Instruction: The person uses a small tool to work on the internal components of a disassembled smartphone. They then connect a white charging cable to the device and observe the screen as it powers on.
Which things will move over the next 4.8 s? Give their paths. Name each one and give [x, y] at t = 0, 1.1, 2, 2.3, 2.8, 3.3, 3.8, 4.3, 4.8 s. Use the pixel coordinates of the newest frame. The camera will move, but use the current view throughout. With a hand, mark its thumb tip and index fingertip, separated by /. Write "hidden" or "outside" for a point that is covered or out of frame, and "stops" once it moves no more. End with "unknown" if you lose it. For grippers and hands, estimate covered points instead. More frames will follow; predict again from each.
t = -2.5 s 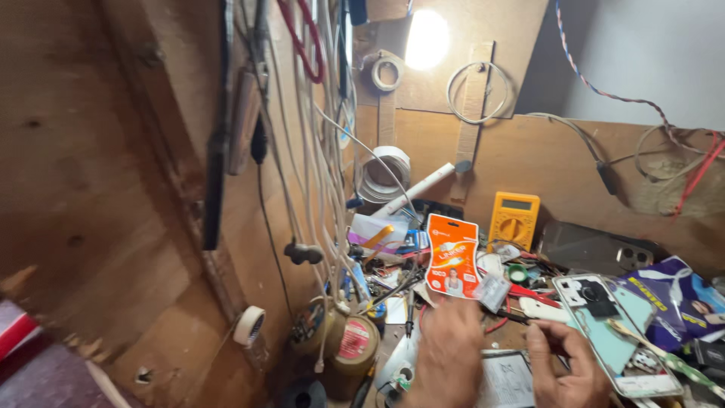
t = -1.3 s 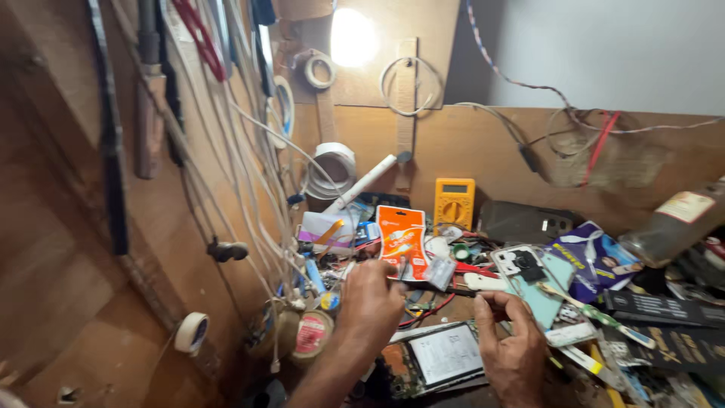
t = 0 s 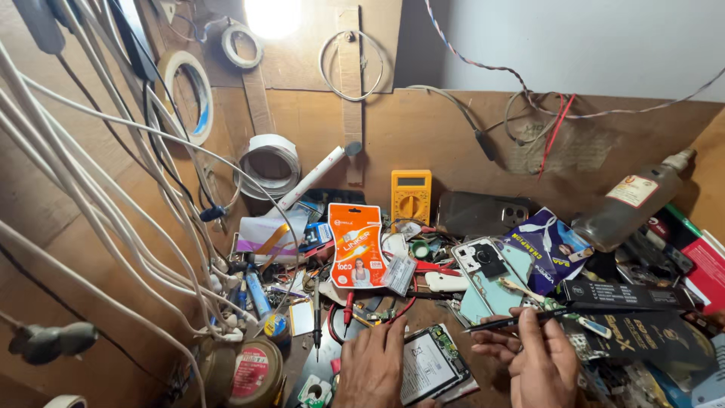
black tweezers: [515, 320] [494, 334] [494, 334] [493, 334] [491, 334] [490, 334] [490, 333] [490, 333] [508, 327]
disassembled smartphone: [417, 366] [413, 370] [412, 373] [417, 372] [424, 369] [428, 371] stops
left hand: [429, 405]/[397, 318] [432, 394]/[398, 323] [433, 393]/[399, 319] [436, 397]/[419, 347] [430, 401]/[420, 351] [425, 385]/[422, 360] [415, 383]/[418, 365] [416, 385]/[420, 360] [416, 384]/[422, 358]
right hand: [531, 311]/[513, 312] [479, 339]/[480, 325] [477, 338]/[476, 325] [476, 339]/[474, 327] [474, 338]/[470, 327] [472, 338]/[468, 328] [472, 337]/[470, 328] [470, 337]/[468, 326] [501, 324]/[498, 319]

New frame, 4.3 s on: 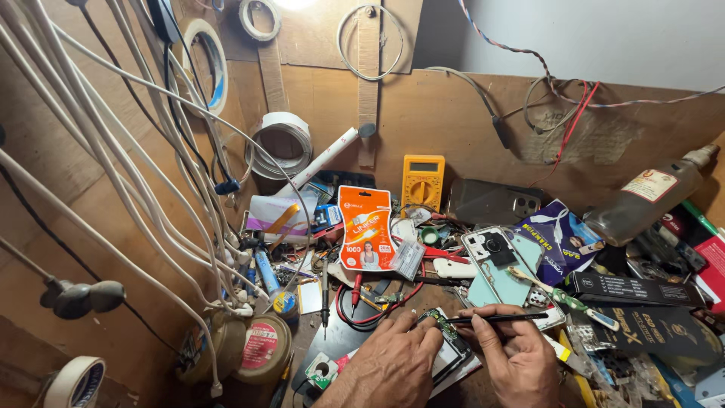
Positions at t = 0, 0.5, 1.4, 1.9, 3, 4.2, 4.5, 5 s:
black tweezers: [498, 318] [517, 313] [508, 345] [505, 347] stops
right hand: [478, 321]/[476, 311] [511, 310]/[507, 305] [468, 332]/[472, 321] [465, 335]/[468, 325] stops

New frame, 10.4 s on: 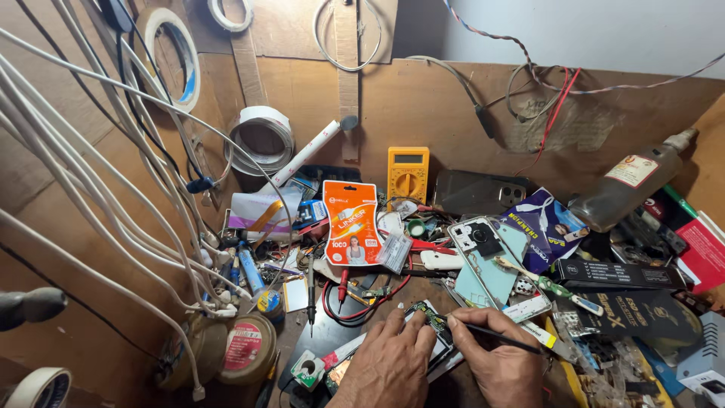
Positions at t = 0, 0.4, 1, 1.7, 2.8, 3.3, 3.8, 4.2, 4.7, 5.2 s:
black tweezers: [494, 334] [496, 334] [501, 332] [497, 319] [492, 330] [493, 331] [495, 330] [494, 331] [493, 333] [491, 313]
disassembled smartphone: [434, 342] [431, 343] [417, 347] [395, 351] [393, 349] [401, 350] [405, 352] [406, 354] [412, 353] [405, 353]
left hand: [421, 361]/[423, 334] [417, 363]/[424, 330] [430, 382]/[403, 323] [403, 397]/[390, 305] [405, 396]/[392, 304] [420, 395]/[408, 334] [407, 387]/[406, 343] [405, 376]/[408, 341] [398, 364]/[403, 346] [404, 346]/[405, 323]
right hand: [453, 324]/[455, 315] [455, 324]/[457, 317] [459, 321]/[461, 312] [467, 322]/[463, 310] [463, 336]/[458, 324] [462, 336]/[458, 323] [462, 332]/[459, 322] [462, 333]/[459, 323] [460, 336]/[457, 325] [467, 319]/[462, 313]

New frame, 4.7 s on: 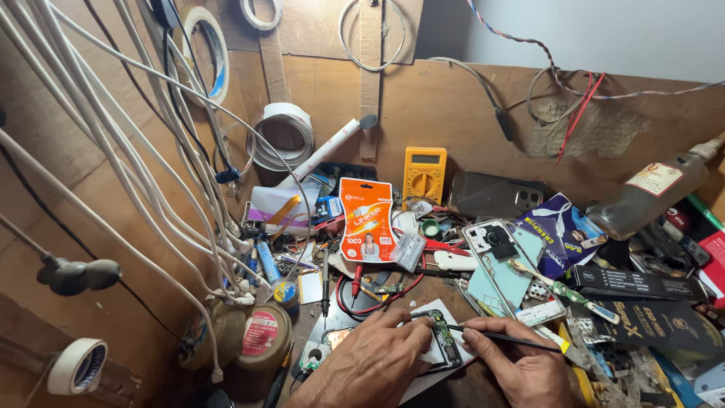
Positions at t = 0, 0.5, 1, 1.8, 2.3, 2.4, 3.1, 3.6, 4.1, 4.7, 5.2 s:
black tweezers: [505, 338] [504, 318] [473, 284] [389, 283] [389, 285] [390, 287] [395, 287] stops
disassembled smartphone: [425, 350] [418, 350] [419, 364] [409, 342] [409, 342] [410, 343] [412, 339] stops
left hand: [409, 361]/[416, 343] [417, 344]/[419, 321] [454, 322]/[450, 298] [412, 300]/[407, 290] [412, 296]/[406, 286] [413, 297]/[407, 287] [414, 298]/[409, 289] [417, 300]/[413, 293] [417, 297]/[412, 292] stops
right hand: [472, 339]/[470, 327] [480, 322]/[474, 316] [454, 315]/[451, 294] [433, 368]/[452, 316] [439, 360]/[456, 303] [437, 359]/[457, 305] [439, 359]/[457, 305] [439, 359]/[456, 305] [438, 359]/[456, 305] stops

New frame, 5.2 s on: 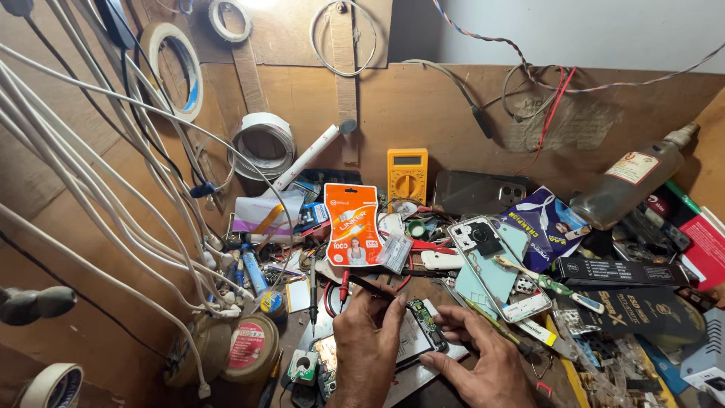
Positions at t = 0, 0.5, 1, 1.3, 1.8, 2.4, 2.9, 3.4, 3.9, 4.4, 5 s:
black tweezers: [379, 290] [379, 291] [385, 292] [387, 294] [392, 296] [402, 297] [410, 295] stops
disassembled smartphone: [403, 342] [403, 343] [405, 343] [407, 343] [410, 343] [415, 342] [419, 342] [336, 360] stops
left hand: [401, 297]/[395, 295] [401, 300]/[394, 297] [405, 301]/[398, 296] [406, 303]/[397, 295] [408, 301]/[399, 296] [415, 303]/[407, 298] stops
right hand: [423, 358]/[440, 306] [426, 360]/[441, 305] [427, 359]/[442, 304] [427, 359]/[442, 305] [428, 357]/[442, 303] [432, 356]/[443, 305] [443, 336]/[444, 309] [429, 308]/[433, 305] stops

